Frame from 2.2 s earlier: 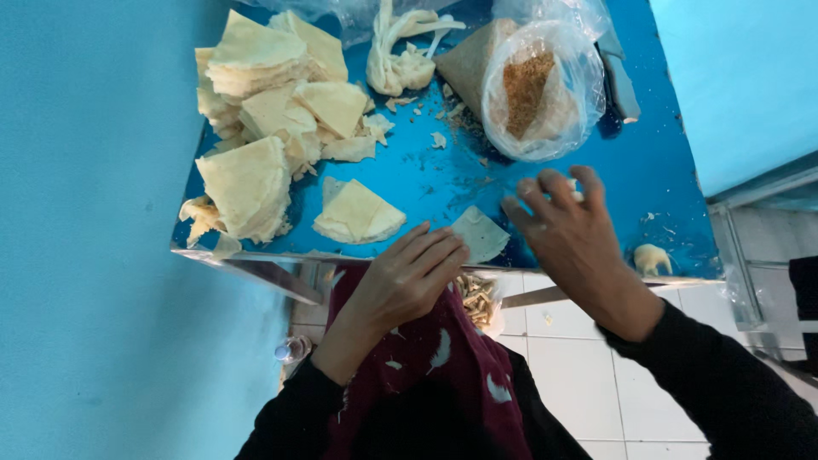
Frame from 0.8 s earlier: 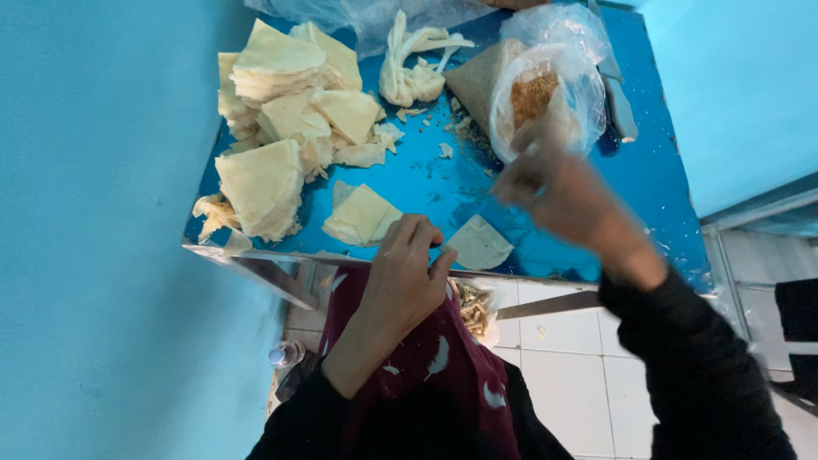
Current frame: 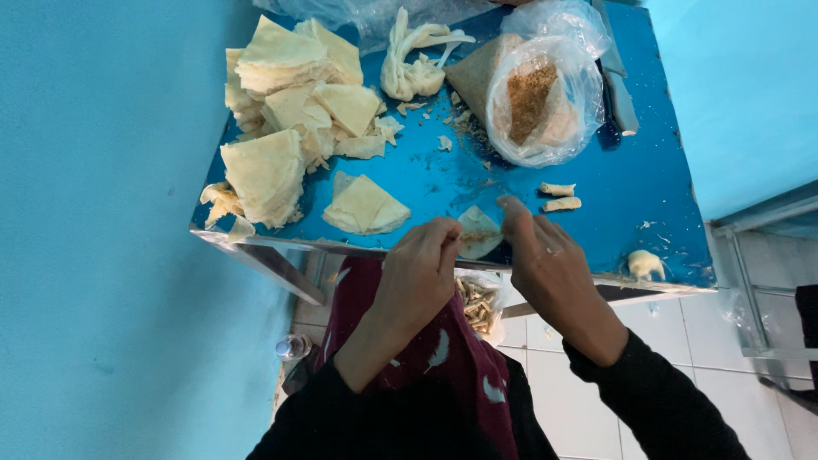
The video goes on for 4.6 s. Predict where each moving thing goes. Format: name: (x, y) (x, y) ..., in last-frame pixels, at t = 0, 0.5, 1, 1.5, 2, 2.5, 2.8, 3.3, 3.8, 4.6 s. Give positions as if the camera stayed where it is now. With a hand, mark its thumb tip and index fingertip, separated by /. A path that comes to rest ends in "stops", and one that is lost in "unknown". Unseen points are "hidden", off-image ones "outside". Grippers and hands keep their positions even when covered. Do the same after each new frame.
thin triangular pastry wrapper: (478, 234) (474, 231) (478, 230) (475, 228) (473, 229) (473, 236) (472, 235) (515, 202) (564, 164) (564, 164)
thin triangular pastry wrapper: hidden hidden hidden hidden hidden hidden (363, 209) (375, 211) (403, 201) (481, 241)
left hand: (460, 242)/(455, 231) (468, 258)/(472, 237) (458, 245)/(470, 228) (469, 260)/(469, 250) (470, 222)/(458, 208) (452, 253)/(454, 244) (473, 268)/(457, 222) (360, 210)/(350, 190) (395, 193)/(388, 185) (465, 232)/(462, 233)
right hand: (517, 236)/(505, 202) (509, 245)/(488, 202) (493, 264)/(493, 211) (500, 246)/(498, 206) (491, 230)/(487, 176) (496, 244)/(493, 193) (511, 269)/(490, 228) (572, 202)/(558, 188) (410, 198)/(429, 137) (494, 218)/(488, 170)

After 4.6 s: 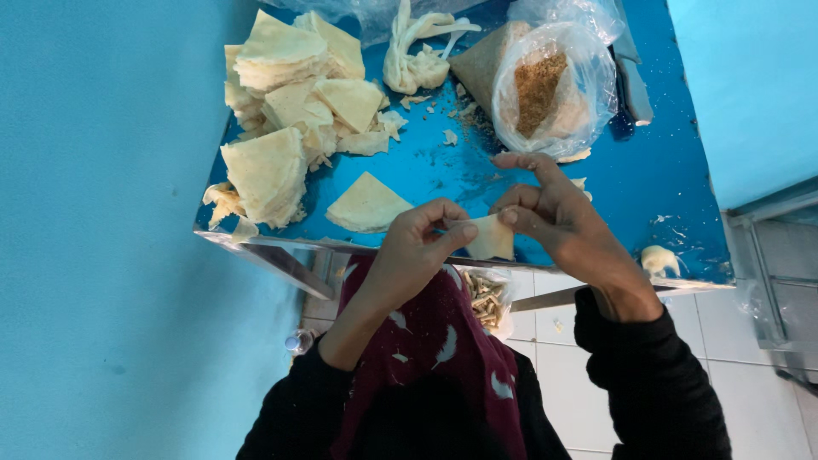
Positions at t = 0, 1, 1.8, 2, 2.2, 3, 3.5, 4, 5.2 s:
thin triangular pastry wrapper: (489, 236) (454, 203) (476, 216) (486, 209) (481, 225) (483, 230) (479, 231) (485, 230) (479, 224)
left hand: (473, 227)/(470, 229) (425, 191)/(440, 195) (498, 242)/(461, 201) (493, 247)/(462, 207) (487, 251)/(460, 214) (478, 286)/(495, 241) (465, 271)/(490, 252) (473, 276)/(493, 251) (437, 209)/(432, 178)
right hand: (503, 213)/(496, 163) (501, 202)/(500, 161) (499, 206)/(512, 153) (505, 195)/(514, 148) (488, 208)/(487, 158) (704, 297)/(658, 250) (656, 276)/(611, 245) (523, 222)/(495, 196) (472, 187)/(459, 136)

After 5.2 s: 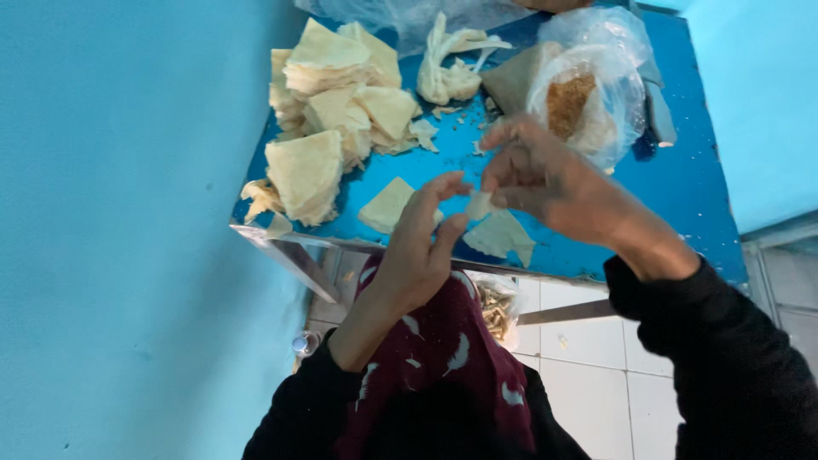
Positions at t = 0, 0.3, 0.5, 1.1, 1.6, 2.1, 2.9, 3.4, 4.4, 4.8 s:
torn scrap of pastry wrapper: (479, 204) (502, 244) (502, 247) hidden hidden hidden hidden hidden hidden hidden
torn scrap of pastry wrapper: hidden hidden hidden hidden hidden (519, 230) (504, 248) (506, 251) (506, 251) hidden
left hand: (463, 219)/(460, 188) (484, 243)/(478, 236) (488, 242)/(481, 236) (432, 216)/(441, 201) (384, 156)/(397, 131) (505, 253)/(489, 208) (497, 248)/(488, 230) (481, 270)/(488, 261) (477, 246)/(464, 243) (470, 241)/(465, 239)
right hand: (497, 199)/(489, 150) (517, 239)/(516, 193) (519, 249)/(522, 200) (498, 255)/(499, 211) (525, 251)/(511, 200) (550, 223)/(549, 176) (514, 248)/(518, 175) (607, 152)/(625, 113) (571, 113)/(595, 79) (484, 241)/(496, 212)

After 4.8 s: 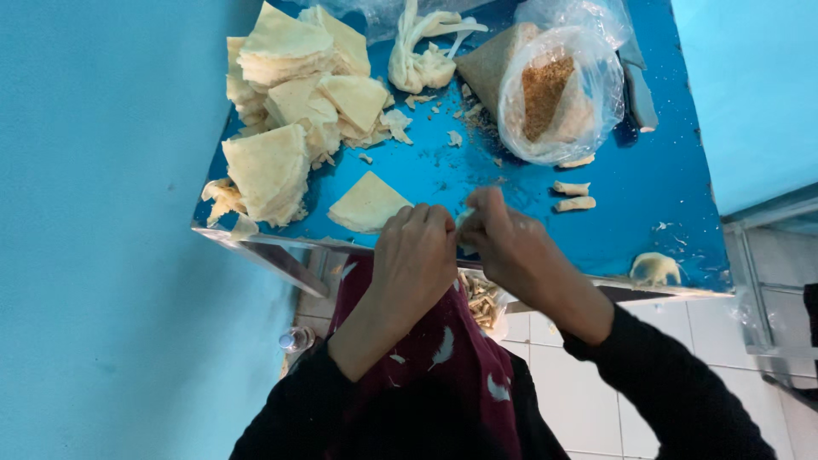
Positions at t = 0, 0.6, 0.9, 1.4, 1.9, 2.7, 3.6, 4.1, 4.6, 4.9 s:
thin triangular pastry wrapper: (465, 233) (484, 229) (483, 229) (486, 225) (485, 225) (482, 228) (484, 220) (479, 222) (477, 226) (477, 219)
left hand: (451, 233)/(446, 231) (464, 229)/(454, 224) (461, 231)/(457, 216) (469, 260)/(496, 240) (469, 262)/(496, 240) (458, 243)/(469, 219) (464, 233)/(468, 231) (463, 253)/(464, 242) (464, 216)/(463, 215) (456, 238)/(460, 227)
right hand: (465, 233)/(476, 203) (518, 237)/(523, 194) (510, 236)/(515, 190) (515, 235)/(518, 182) (520, 234)/(518, 174) (501, 237)/(511, 183) (495, 240)/(495, 183) (496, 244)/(498, 192) (489, 223)/(487, 144) (486, 233)/(496, 182)

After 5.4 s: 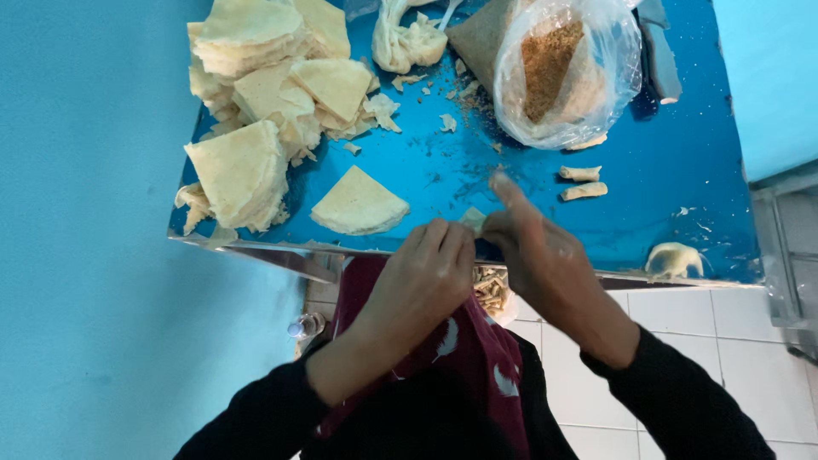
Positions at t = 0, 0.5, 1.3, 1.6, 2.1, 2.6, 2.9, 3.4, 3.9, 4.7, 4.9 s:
thin triangular pastry wrapper: (474, 224) (589, 150) stops
thin triangular pastry wrapper: (359, 201) (359, 193) (359, 180) (376, 191) (371, 178) (387, 156) (591, 114) (504, 95) (480, 239) (498, 169) (494, 216)
left hand: (452, 262)/(452, 240) (435, 215)/(394, 151) (348, 181)/(342, 152) (338, 178)/(333, 146) (336, 181)/(325, 149) (354, 185)/(347, 149) (348, 195)/(356, 172) (350, 196)/(350, 177) (483, 233)/(473, 215) (490, 195)/(490, 185) (469, 252)/(473, 238)
right hand: (497, 235)/(501, 184) (509, 222)/(480, 160) (367, 212)/(362, 139) (421, 157)/(438, 95) (390, 170)/(397, 118) (410, 135)/(424, 90) (597, 117)/(636, 49) (520, 103)/(500, 62) (523, 232)/(508, 166) (537, 186)/(540, 122) (616, 247)/(605, 214)

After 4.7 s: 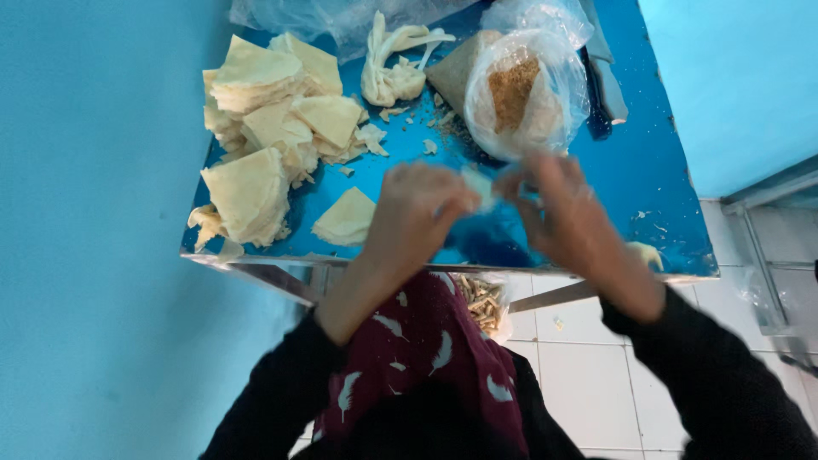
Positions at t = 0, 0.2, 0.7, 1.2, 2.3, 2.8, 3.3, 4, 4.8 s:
thin triangular pastry wrapper: (477, 189) (477, 232) (469, 249) (472, 244) (474, 242) (474, 242) (462, 238) (471, 238) (463, 227)
left hand: (471, 212)/(469, 203) (456, 266)/(458, 252) (446, 284)/(445, 258) (435, 280)/(450, 260) (446, 266)/(445, 255) (440, 256)/(430, 242) (438, 248)/(428, 245) (446, 249)/(452, 238) (450, 250)/(457, 242)
right hand: (512, 203)/(508, 147) (588, 255)/(574, 224) (710, 302)/(662, 275) (542, 247)/(484, 226) (505, 123)/(509, 89) (529, 122)/(546, 86) (499, 263)/(475, 227) (514, 246)/(492, 203) (481, 250)/(462, 201)

